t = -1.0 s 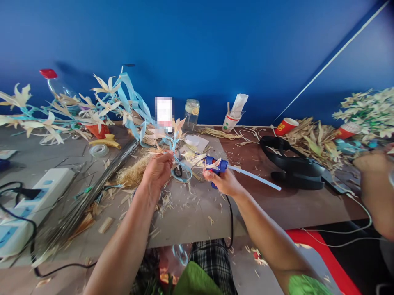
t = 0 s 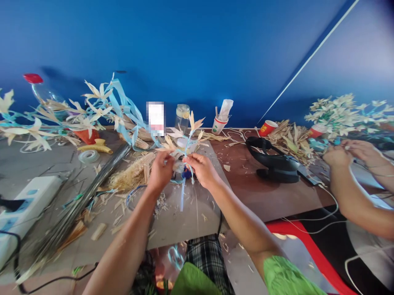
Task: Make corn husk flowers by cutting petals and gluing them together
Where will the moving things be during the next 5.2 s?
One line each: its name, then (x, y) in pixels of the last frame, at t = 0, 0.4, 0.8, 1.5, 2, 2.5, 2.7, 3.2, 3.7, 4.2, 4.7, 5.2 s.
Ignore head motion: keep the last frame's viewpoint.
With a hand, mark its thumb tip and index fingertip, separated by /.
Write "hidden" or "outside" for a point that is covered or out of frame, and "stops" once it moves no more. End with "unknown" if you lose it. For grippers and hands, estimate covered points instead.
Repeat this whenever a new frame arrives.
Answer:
small corn husk flower sprig with blue stem: (187, 141) (197, 138) (195, 138) (183, 143) (179, 141) (182, 144) (183, 145) (183, 144) (196, 138) (208, 133) (172, 119) (159, 97)
left hand: (175, 159)/(173, 153) (148, 145)/(145, 147) (177, 154)/(173, 155) (178, 155)/(179, 157) (175, 155)/(176, 155) (178, 156)/(181, 156) (179, 156)/(182, 158) (177, 156)/(179, 156) (176, 155)/(175, 153) (195, 174)/(195, 174) (178, 157)/(177, 158) (171, 148)/(170, 152)
right hand: (184, 158)/(184, 163) (192, 154)/(193, 159) (191, 156)/(191, 161) (182, 167)/(182, 169) (206, 145)/(206, 160) (189, 157)/(192, 162) (185, 162)/(187, 160) (189, 161)/(185, 162) (191, 157)/(195, 159) (203, 147)/(203, 150) (199, 151)/(193, 149) (195, 154)/(189, 154)

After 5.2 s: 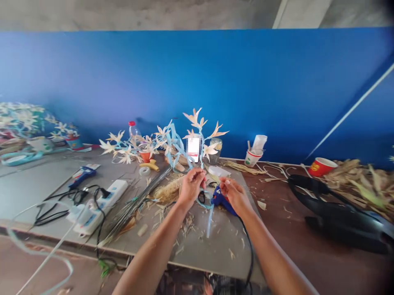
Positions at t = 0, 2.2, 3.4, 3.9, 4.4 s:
right hand: (227, 181)/(221, 180) (231, 179)/(223, 179) (225, 181)/(225, 191) (218, 185)/(217, 191) (223, 191)/(218, 190)

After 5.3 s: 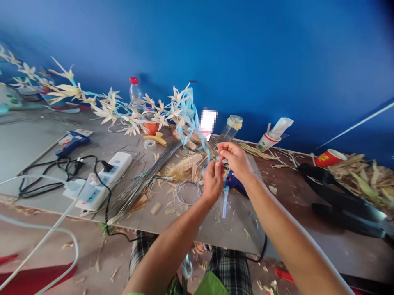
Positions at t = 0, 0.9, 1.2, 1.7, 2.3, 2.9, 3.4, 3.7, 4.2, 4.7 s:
left hand: (220, 163)/(224, 167) (217, 163)/(217, 162) (220, 161)/(218, 164) (227, 162)/(225, 160) (228, 161)/(224, 165) (232, 164)/(230, 168) (232, 165)/(230, 169) stops
right hand: (220, 150)/(218, 147) (266, 165)/(262, 167) (254, 171)/(254, 171) (224, 165)/(223, 166) (271, 174)/(267, 174) (276, 176)/(272, 177) (272, 185)/(271, 186) (268, 183)/(271, 186) (244, 166)/(243, 155) (226, 171)/(227, 156)

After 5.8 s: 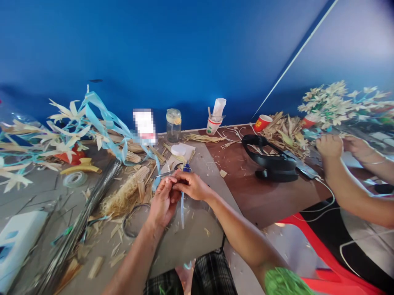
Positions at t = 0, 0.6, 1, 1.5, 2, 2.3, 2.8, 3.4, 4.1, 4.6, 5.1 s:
left hand: (172, 179)/(174, 183) (172, 181)/(171, 183) (147, 174)/(146, 178) (163, 177)/(156, 175) (175, 185)/(170, 180) (175, 184)/(171, 181) (135, 176)/(134, 176) (141, 174)/(141, 176) (142, 176)/(141, 175) (141, 176)/(144, 174) (149, 163)/(150, 163)
right hand: (172, 185)/(173, 186) (171, 186)/(174, 188) (183, 169)/(185, 178) (194, 159)/(193, 159) (175, 178)/(174, 180) (181, 173)/(182, 178) (164, 199)/(169, 203) (164, 200)/(162, 201) (176, 178)/(174, 180) (179, 174)/(185, 185) (179, 174)/(179, 178)

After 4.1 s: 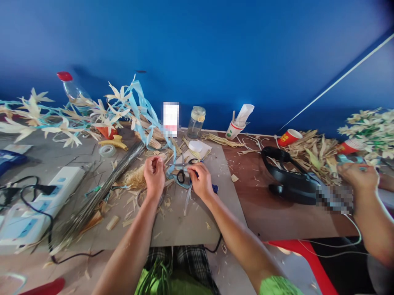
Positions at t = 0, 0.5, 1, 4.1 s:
long light blue ribbon: (143, 112) (143, 112) (143, 112) (120, 126)
large branch of corn husk flowers: (100, 115) (100, 115) (100, 115) (11, 155)
left hand: (161, 159)/(160, 159) (161, 159)/(162, 159) (169, 150)/(170, 150) (123, 123)/(123, 113)
right hand: (189, 169)/(187, 170) (193, 166)/(196, 178) (193, 167)/(192, 170) (201, 160)/(199, 166)

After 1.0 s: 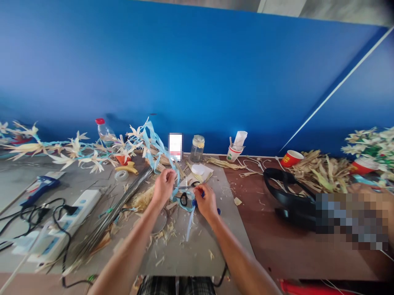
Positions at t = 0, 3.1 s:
long light blue ribbon: (155, 146) (136, 155)
large branch of corn husk flowers: (117, 147) (59, 179)
left hand: (174, 173)/(175, 173) (139, 153)/(139, 145)
right hand: (195, 189)/(194, 192) (203, 183)/(201, 189)

